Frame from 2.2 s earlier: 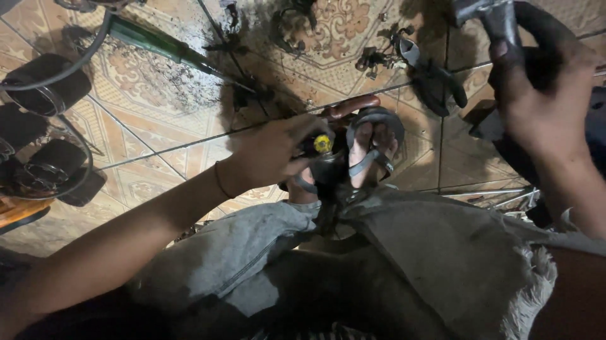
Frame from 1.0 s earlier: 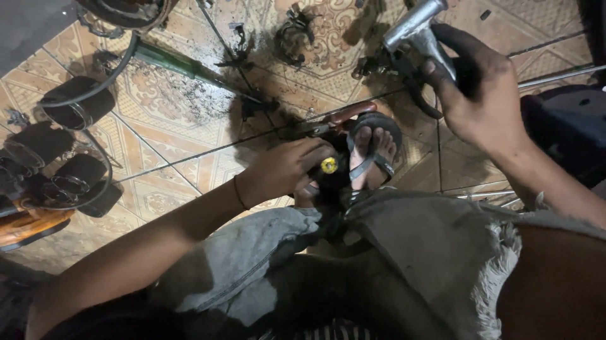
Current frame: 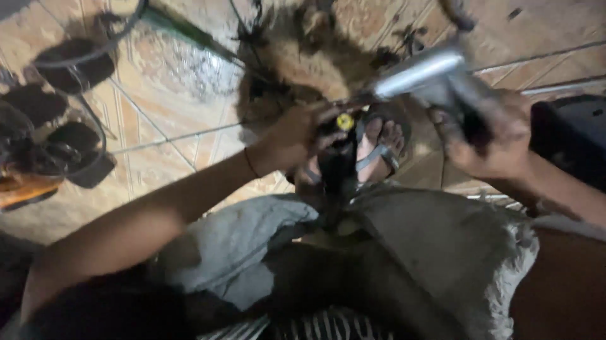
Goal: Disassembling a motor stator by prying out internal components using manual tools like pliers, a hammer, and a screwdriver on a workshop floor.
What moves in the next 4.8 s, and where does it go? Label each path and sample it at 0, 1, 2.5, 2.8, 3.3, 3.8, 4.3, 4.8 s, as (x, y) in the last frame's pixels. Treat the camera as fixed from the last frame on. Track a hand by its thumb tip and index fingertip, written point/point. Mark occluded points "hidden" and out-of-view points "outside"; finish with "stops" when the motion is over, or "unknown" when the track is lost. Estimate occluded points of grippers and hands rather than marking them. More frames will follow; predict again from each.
silver metal hammer: (453, 102) (443, 98) (481, 47) (472, 56) (476, 55) (394, 103) (372, 137) (371, 123)
small yellow-handled screwdriver: (345, 123) (337, 105) (317, 136) (313, 132) (316, 134) (321, 126) (322, 123) (323, 119)
left hand: (339, 140)/(348, 113) (335, 124)/(331, 104) (310, 159)/(324, 129) (308, 153)/(320, 126) (310, 156)/(323, 124) (329, 146)/(336, 118) (325, 142)/(328, 118) (330, 141)/(332, 110)
right hand: (431, 121)/(431, 114) (446, 119)/(435, 80) (480, 63)/(486, 34) (474, 70)/(481, 46) (481, 76)/(482, 43) (417, 118)/(398, 88) (394, 153)/(394, 131) (391, 150)/(392, 126)

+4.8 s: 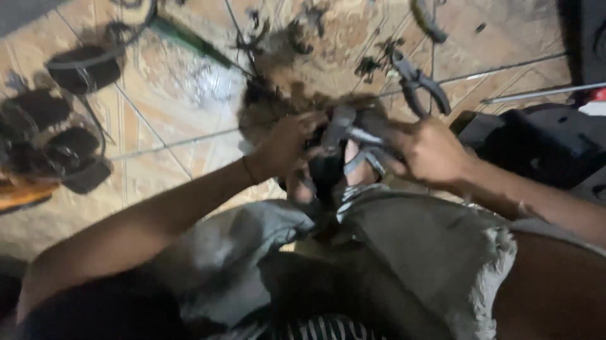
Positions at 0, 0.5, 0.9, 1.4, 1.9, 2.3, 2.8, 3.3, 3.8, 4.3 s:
silver metal hammer: (367, 137) (369, 151) (456, 102) (469, 85) (462, 87) (458, 87) (438, 94) (418, 154) stops
small yellow-handled screwdriver: (323, 135) (324, 132) (306, 102) (285, 100) (283, 75) (323, 73) stops
black cylindrical stator housing: (327, 168) (327, 168) (327, 168) (327, 168) (327, 168) (323, 168) (315, 176) (99, 264) outside hidden
left hand: (329, 150)/(331, 122) (324, 146)/(325, 124) (314, 123)/(314, 92) (306, 117)/(302, 89) (299, 104)/(297, 78) (335, 186)/(306, 156) (325, 189)/(303, 160) (71, 199)/(133, 154) outside outside
right hand: (385, 160)/(387, 138) (388, 165)/(388, 149) (457, 116)/(455, 84) (454, 98)/(456, 70) (450, 102)/(452, 79) (440, 96)/(446, 72) (417, 98)/(439, 64) (342, 124)/(345, 107) (316, 125)/(317, 103) (328, 112)/(328, 86)

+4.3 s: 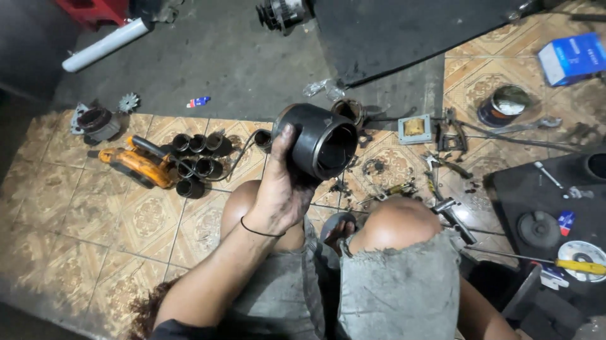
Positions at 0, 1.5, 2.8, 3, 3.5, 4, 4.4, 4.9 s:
black cylindrical stator housing: (315, 142) (396, 196) (346, 175) (336, 122) (341, 122) (342, 182) (341, 189) (334, 170)
red-brown-handled long-nose pliers: hidden (466, 244) (496, 252) (461, 234) (431, 210) (476, 231) (495, 235) (469, 237)
left hand: (287, 128)/(309, 128) (417, 243)/(389, 146) (366, 198)/(348, 128) (320, 118)/(354, 96) (327, 103)/(350, 97) (374, 228)/(346, 132) (368, 237)/(339, 140) (355, 197)/(332, 121)
right hand: (404, 196)/(407, 185) (498, 246)/(496, 228) (493, 258)/(471, 236) (464, 261)/(443, 246) (458, 239)/(445, 224) (506, 227)/(494, 204) (503, 250)/(504, 219) (477, 244)/(449, 216)

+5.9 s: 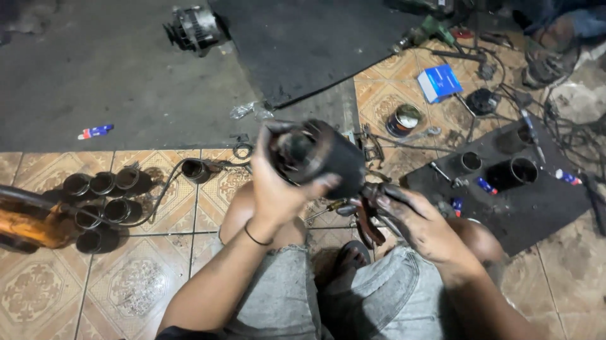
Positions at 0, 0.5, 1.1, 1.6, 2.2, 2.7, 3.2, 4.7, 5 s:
black cylindrical stator housing: (319, 160) (340, 181) (338, 180) (295, 142) (302, 142) (299, 144) (297, 143) (290, 139) (290, 138)
red-brown-handled long-nose pliers: (369, 206) (392, 212) (387, 221) (369, 208) (372, 203) (354, 197) (340, 194) (340, 193) (329, 196)
left hand: (342, 179)/(296, 125) (364, 212)/(318, 146) (357, 213)/(316, 147) (278, 138)/(287, 120) (284, 121)/(299, 123) (287, 121)/(300, 122) (292, 123)/(298, 120) (276, 119)/(284, 113) (279, 112)/(289, 111)
right hand: (379, 205)/(375, 192) (408, 207)/(396, 192) (404, 214)/(383, 201) (380, 215)/(361, 214) (384, 212)/(384, 209) (366, 207)/(355, 197) (333, 212)/(345, 202) (351, 209)/(340, 191) (333, 212)/(328, 196)

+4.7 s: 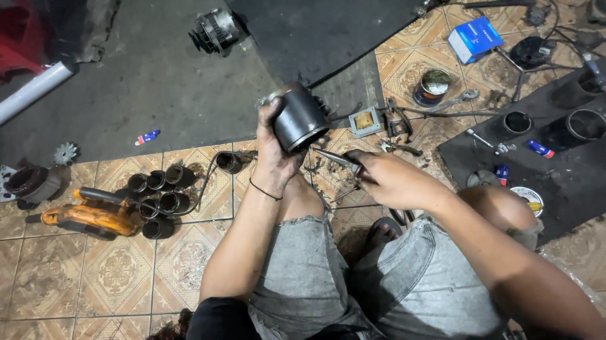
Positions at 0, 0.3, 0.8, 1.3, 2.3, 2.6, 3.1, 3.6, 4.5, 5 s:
black cylindrical stator housing: (296, 118) (294, 117) (287, 115) (302, 118) (318, 120) (314, 127) (295, 120) (309, 121) (309, 117) (287, 160)
red-brown-handled long-nose pliers: (356, 168) (345, 171) (350, 184) (349, 176) (348, 159) (343, 164) (352, 169) (342, 164) (333, 158) (401, 174)
left hand: (275, 101)/(290, 92) (275, 94)/(293, 90) (255, 91)/(295, 93) (275, 92)/(300, 92) (303, 104)/(314, 97) (290, 106)/(310, 97) (259, 97)/(302, 94) (279, 94)/(303, 98) (290, 99)/(299, 100) (318, 187)/(284, 127)
right hand: (366, 184)/(358, 166) (348, 188)/(346, 171) (358, 198)/(351, 183) (359, 189)/(351, 173) (353, 175)/(351, 173) (342, 184)/(340, 181) (365, 184)/(357, 178) (347, 182)/(354, 172) (331, 170)/(333, 169) (414, 202)/(394, 183)

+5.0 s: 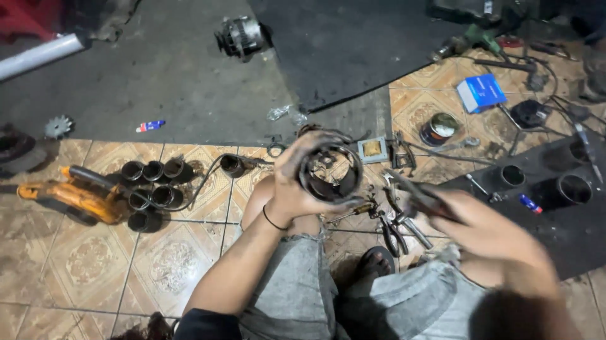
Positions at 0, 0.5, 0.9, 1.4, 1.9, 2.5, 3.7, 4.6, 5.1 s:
black cylindrical stator housing: (330, 170) (337, 178) (336, 175) (337, 178) (345, 194) (332, 236) (334, 261) (320, 252) (318, 256)
red-brown-handled long-nose pliers: (424, 198) (378, 178) (368, 170) (359, 171) (383, 206) (398, 248) (379, 213) (377, 214) (383, 217)
left hand: (356, 200)/(334, 138) (352, 198)/(342, 148) (348, 199)/(341, 147) (346, 203)/(343, 151) (349, 221)/(356, 167) (336, 256)/(333, 204) (351, 287)/(350, 238) (331, 268)/(337, 217) (326, 273)/(335, 216)
right hand: (436, 227)/(415, 207) (415, 207)/(409, 167) (406, 205)/(399, 169) (386, 189)/(386, 168) (415, 226)/(412, 210) (426, 263)/(413, 243) (390, 242)/(386, 201) (394, 244)/(388, 207) (396, 248)/(394, 205)

